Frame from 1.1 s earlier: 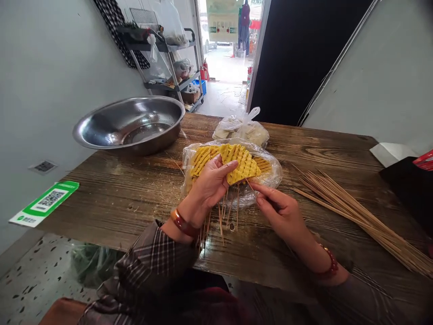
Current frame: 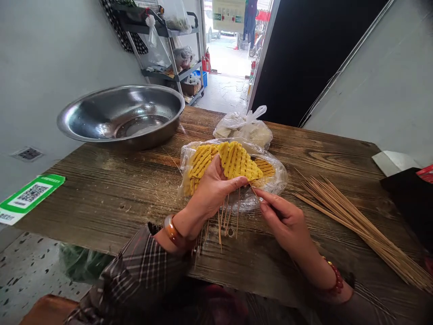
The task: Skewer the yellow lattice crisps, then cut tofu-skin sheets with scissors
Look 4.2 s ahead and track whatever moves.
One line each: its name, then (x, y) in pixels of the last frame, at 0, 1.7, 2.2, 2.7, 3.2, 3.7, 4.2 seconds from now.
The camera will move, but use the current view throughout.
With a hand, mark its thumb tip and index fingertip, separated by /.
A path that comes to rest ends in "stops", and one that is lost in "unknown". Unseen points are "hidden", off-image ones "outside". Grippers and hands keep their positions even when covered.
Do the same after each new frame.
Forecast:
yellow lattice crisp: (239, 162) (245, 167) (245, 168) (244, 168) (243, 166) (245, 169) (245, 170)
left hand: (251, 179)/(239, 156) (253, 187)/(239, 161) (255, 187)/(244, 160) (249, 175)/(247, 165) (255, 185)/(245, 171) (258, 187)/(246, 174) (259, 189)/(246, 174)
right hand: (261, 205)/(252, 190) (261, 204)/(251, 191) (261, 204)/(253, 194) (262, 203)/(254, 194) (261, 204)/(253, 195) (263, 202)/(255, 201) (262, 203)/(256, 203)

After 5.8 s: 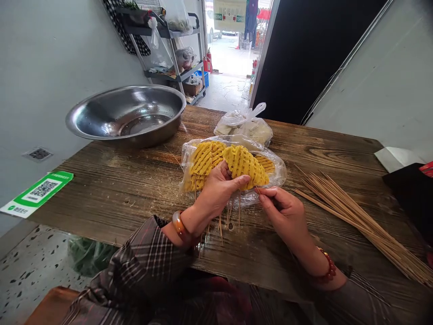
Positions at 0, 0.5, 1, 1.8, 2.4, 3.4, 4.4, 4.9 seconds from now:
left hand: (254, 177)/(246, 164) (257, 181)/(248, 168) (255, 179)/(244, 163) (259, 181)/(247, 165) (253, 175)/(249, 166) (248, 172)/(243, 162) (253, 177)/(253, 168) (256, 180)/(254, 171)

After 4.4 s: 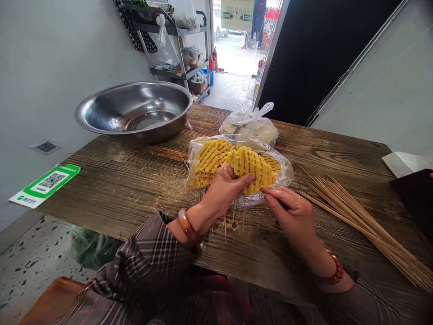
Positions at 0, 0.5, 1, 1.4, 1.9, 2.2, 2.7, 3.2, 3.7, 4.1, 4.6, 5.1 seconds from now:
left hand: (260, 176)/(259, 167) (263, 179)/(260, 171) (255, 169)/(253, 162) (259, 173)/(256, 165) (242, 156)/(241, 152) (245, 159)/(243, 152) (247, 161)/(247, 155) (246, 160)/(246, 154) (243, 157)/(244, 156) (246, 160)/(246, 155) (248, 161)/(248, 157) (247, 162)/(249, 157)

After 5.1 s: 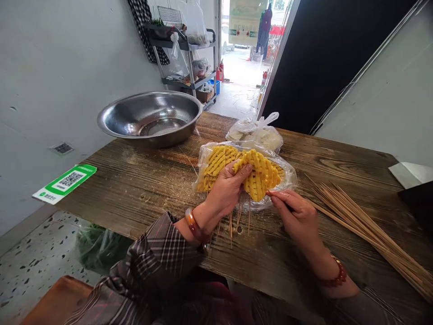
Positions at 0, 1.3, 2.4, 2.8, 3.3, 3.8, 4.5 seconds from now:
yellow lattice crisp: (258, 173) (258, 175) (261, 177) (261, 178) (261, 179) (249, 173) (252, 166)
left hand: (256, 166)/(257, 162) (254, 164)/(252, 162) (258, 168)/(256, 165) (260, 170)/(257, 168) (260, 170)/(256, 168) (243, 156)/(244, 158) (262, 173)/(258, 166)
right hand: (272, 198)/(264, 195) (271, 199)/(263, 196) (269, 199)/(264, 200) (268, 199)/(265, 202) (265, 201)/(264, 204) (264, 203)/(258, 200) (265, 201)/(258, 196)

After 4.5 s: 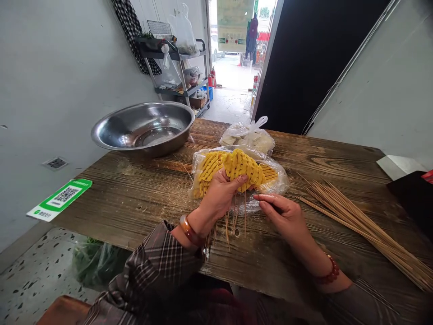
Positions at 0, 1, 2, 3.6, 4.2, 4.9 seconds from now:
yellow lattice crisp: (244, 171) (276, 153) (246, 171) (235, 169) (243, 168) (247, 171)
bamboo skewer: (257, 195) (286, 181) (263, 192) (260, 211) (263, 208) (262, 208)
left hand: (253, 176)/(250, 170) (233, 159)/(227, 148) (201, 157)/(202, 159) unknown
right hand: (259, 203)/(253, 199) (287, 189)/(280, 182) (258, 188)/(255, 187) (249, 189)/(246, 193) (252, 187)/(250, 189) (251, 185)/(251, 190)

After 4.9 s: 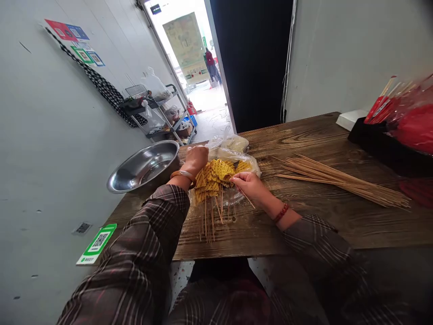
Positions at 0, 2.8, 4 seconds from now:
yellow lattice crisp: (244, 167) (246, 162) (239, 175)
right hand: (228, 179)/(231, 184) (250, 160)/(247, 159) (241, 169)/(245, 165)

